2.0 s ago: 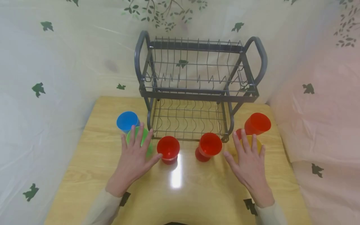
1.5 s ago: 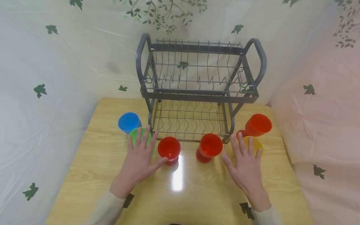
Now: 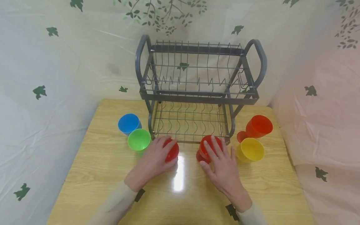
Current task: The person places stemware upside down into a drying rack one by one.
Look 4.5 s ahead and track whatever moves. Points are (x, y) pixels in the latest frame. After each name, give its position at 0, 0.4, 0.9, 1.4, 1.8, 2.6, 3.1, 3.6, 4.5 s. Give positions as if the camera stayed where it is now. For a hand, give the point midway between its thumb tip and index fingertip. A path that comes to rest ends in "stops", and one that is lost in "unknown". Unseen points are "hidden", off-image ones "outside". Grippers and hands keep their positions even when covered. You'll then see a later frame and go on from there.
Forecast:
red plastic wine glass: (173, 152) (167, 153) (162, 149) (165, 145) (171, 142) (178, 139) (184, 138) (190, 139) (193, 140)
left hand: (178, 150) (169, 149) (154, 143) (150, 140) (151, 137) (154, 135) (158, 135) (165, 135) (169, 136)

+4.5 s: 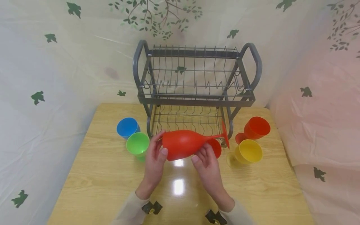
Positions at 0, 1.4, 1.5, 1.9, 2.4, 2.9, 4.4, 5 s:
red plastic wine glass: (191, 142) (204, 142) (205, 142) (205, 142) (213, 141) (229, 134) (263, 80) (262, 60)
left hand: (167, 139) (155, 129) (152, 126) (145, 115) (149, 107) unknown
right hand: (195, 147) (208, 145) (209, 145) (210, 145) (217, 145) (232, 138) (260, 84) (261, 62)

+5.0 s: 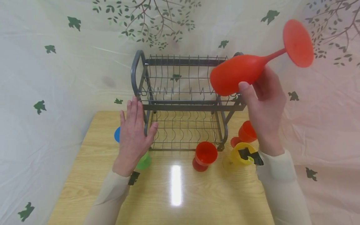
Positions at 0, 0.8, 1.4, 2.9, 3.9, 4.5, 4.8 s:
red plastic wine glass: (248, 68) (239, 56) (232, 59) (225, 69) stops
right hand: (247, 70) (240, 56) (234, 58) (227, 67) (227, 68) (233, 64) (241, 66)

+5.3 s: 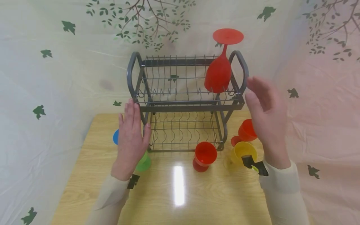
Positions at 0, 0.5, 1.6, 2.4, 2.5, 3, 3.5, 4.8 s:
red plastic wine glass: (204, 157) (204, 157) (204, 157) (204, 157) (204, 157) (204, 157) (209, 156) (186, 159)
left hand: (143, 114) (144, 114) (170, 137) (206, 156) (209, 157) (218, 160) (217, 159) (188, 158)
right hand: (249, 84) (248, 118) (220, 160) (218, 161) (218, 162) (221, 162) (220, 163) (206, 154)

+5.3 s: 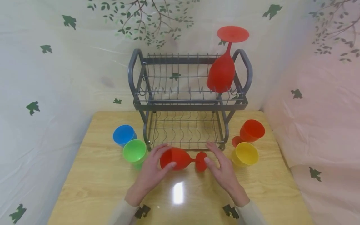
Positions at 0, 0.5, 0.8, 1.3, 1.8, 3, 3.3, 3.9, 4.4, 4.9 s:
red plastic wine glass: (181, 159) (181, 156) (181, 155) (180, 152) (183, 151) (187, 151) (188, 151) (190, 150) (193, 149) (196, 148)
left hand: (175, 155) (167, 151) (165, 150) (162, 148) (163, 148) (166, 148) (168, 148) (171, 149) (172, 148) (162, 141)
right hand: (206, 151) (207, 150) (208, 149) (211, 149) (204, 152) (194, 154) (194, 153) (195, 152) (199, 151) (202, 151)

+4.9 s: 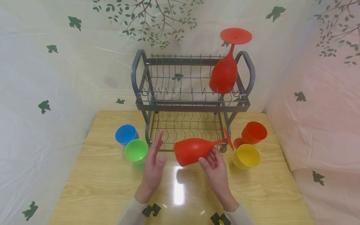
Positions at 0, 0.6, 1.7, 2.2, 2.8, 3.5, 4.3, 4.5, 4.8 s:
red plastic wine glass: (198, 149) (201, 148) (204, 149) (207, 143) (220, 132) (232, 113) (229, 83) (229, 78) (225, 72)
left hand: (164, 141) (147, 128) (147, 114) unknown
right hand: (203, 152) (206, 151) (209, 152) (213, 146) (224, 136) (235, 117) (232, 87) (229, 80) (227, 73)

